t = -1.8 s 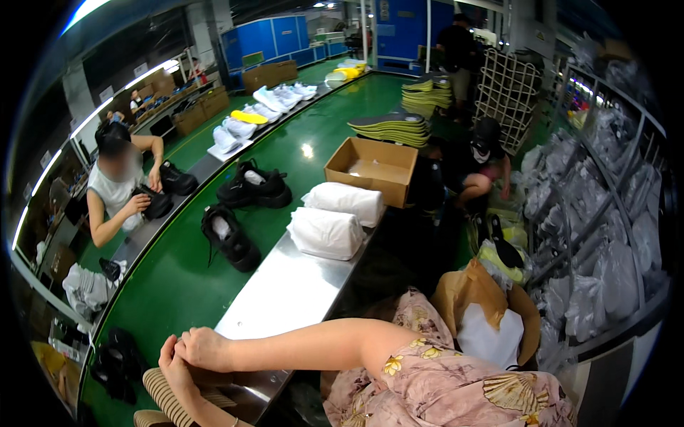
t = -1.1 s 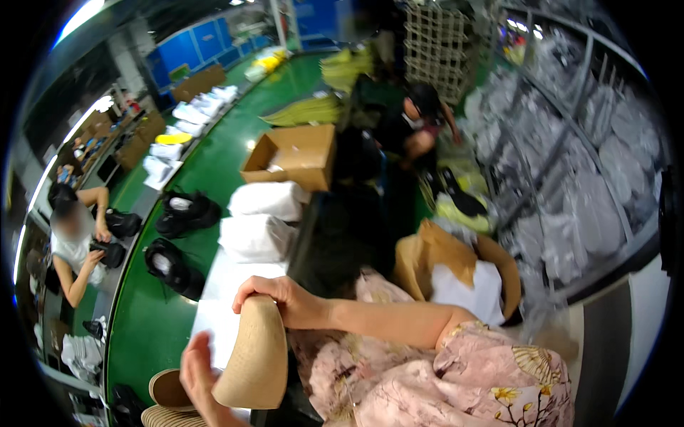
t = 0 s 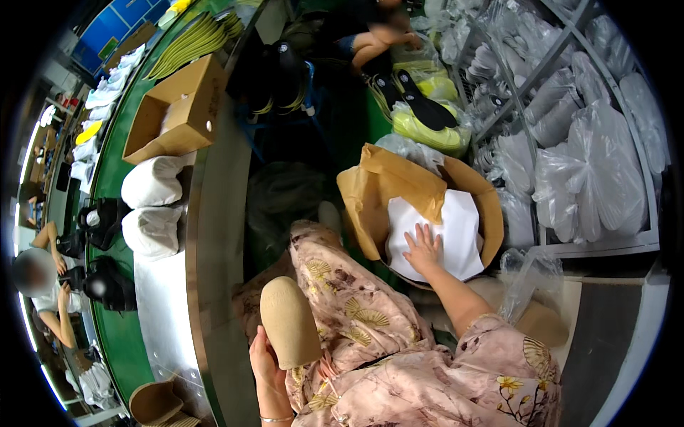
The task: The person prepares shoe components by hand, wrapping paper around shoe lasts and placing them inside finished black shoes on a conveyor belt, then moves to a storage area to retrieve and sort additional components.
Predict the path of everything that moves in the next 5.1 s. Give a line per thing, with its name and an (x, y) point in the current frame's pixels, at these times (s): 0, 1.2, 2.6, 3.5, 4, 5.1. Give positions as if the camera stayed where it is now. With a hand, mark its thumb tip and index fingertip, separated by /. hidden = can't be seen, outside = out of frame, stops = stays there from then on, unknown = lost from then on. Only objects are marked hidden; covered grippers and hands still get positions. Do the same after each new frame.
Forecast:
tan cardboard shoe form: (290, 322) (286, 295) (206, 277) (220, 291) (220, 287) hidden
white wrapping paper sheet: (436, 237) (414, 244) (239, 337) (251, 342) (255, 310) (247, 341)
left hand: (259, 328)/(274, 322) (262, 301)/(266, 300) (243, 310)/(238, 286) (251, 325)/(246, 307) (239, 321)/(215, 303) (218, 292)/(226, 297)
right hand: (405, 256)/(408, 235) (430, 228)/(425, 224) (248, 304)/(231, 271) (277, 333)/(247, 289) (287, 313)/(250, 291) (296, 333)/(240, 301)

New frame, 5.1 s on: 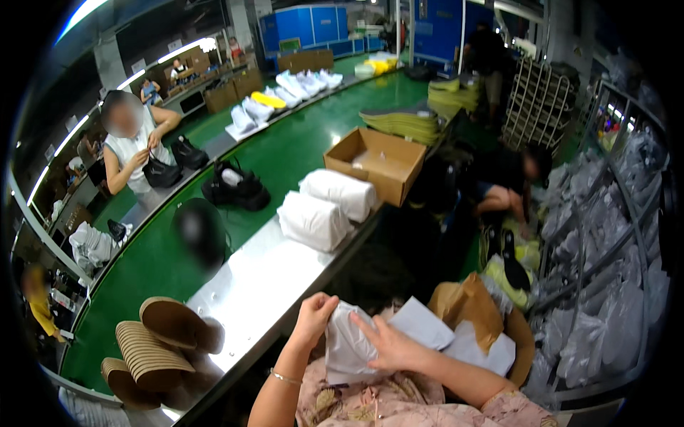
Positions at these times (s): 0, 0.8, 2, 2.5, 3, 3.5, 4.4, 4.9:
white wrapping paper sheet: (356, 342) (351, 300) (351, 322) (344, 323) (330, 302) (327, 298) (321, 306) (306, 303)
left hand: (337, 299)/(337, 307) (339, 305)/(333, 294) (321, 320)/(345, 306) (322, 307)/(340, 296) (327, 299)/(340, 289) (302, 303)/(330, 284) (292, 311)/(326, 287) (290, 315)/(322, 286)
right hand: (371, 363)/(357, 315) (361, 314)/(373, 274) (371, 300)/(358, 303) (386, 295)/(382, 269) (370, 326)/(375, 271) (358, 321)/(359, 312) (340, 320)/(332, 306) (359, 320)/(343, 311)

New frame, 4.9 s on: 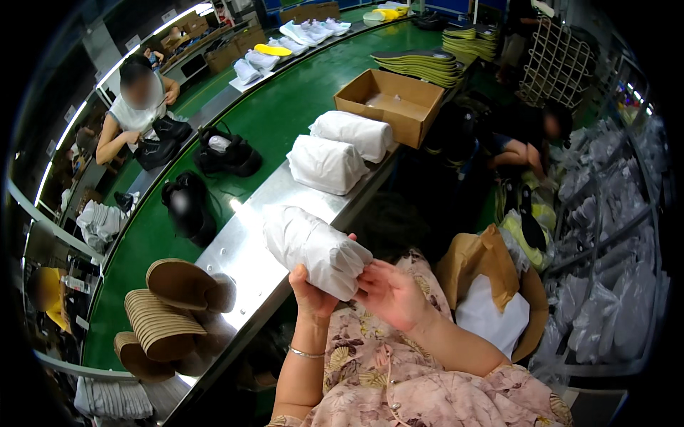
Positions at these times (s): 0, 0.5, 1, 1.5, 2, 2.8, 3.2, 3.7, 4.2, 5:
white wrapping paper sheet: (316, 252) (322, 255) (304, 255) (311, 256) (267, 244) (255, 239) stops
tan cardboard shoe form: hidden hidden hidden hidden hidden hidden hidden (166, 370) (138, 395) (332, 311)
left hand: (299, 265)/(334, 232) (320, 277)/(341, 243) (307, 269)/(315, 246) (271, 272)/(243, 263) (235, 260)/(248, 259) (110, 344)/(105, 339) (136, 340)/(135, 332) (137, 339)/(136, 329) (119, 343)/(121, 330) (300, 289)/(323, 294)
right hand: (374, 270)/(357, 260) (378, 276)/(361, 251) (353, 286)/(374, 228) (344, 282)/(350, 243) (287, 257)/(297, 216) (234, 255)/(226, 237) (152, 348)/(150, 347) (144, 348)/(143, 345) (130, 368)/(126, 365) (328, 254)/(318, 238)

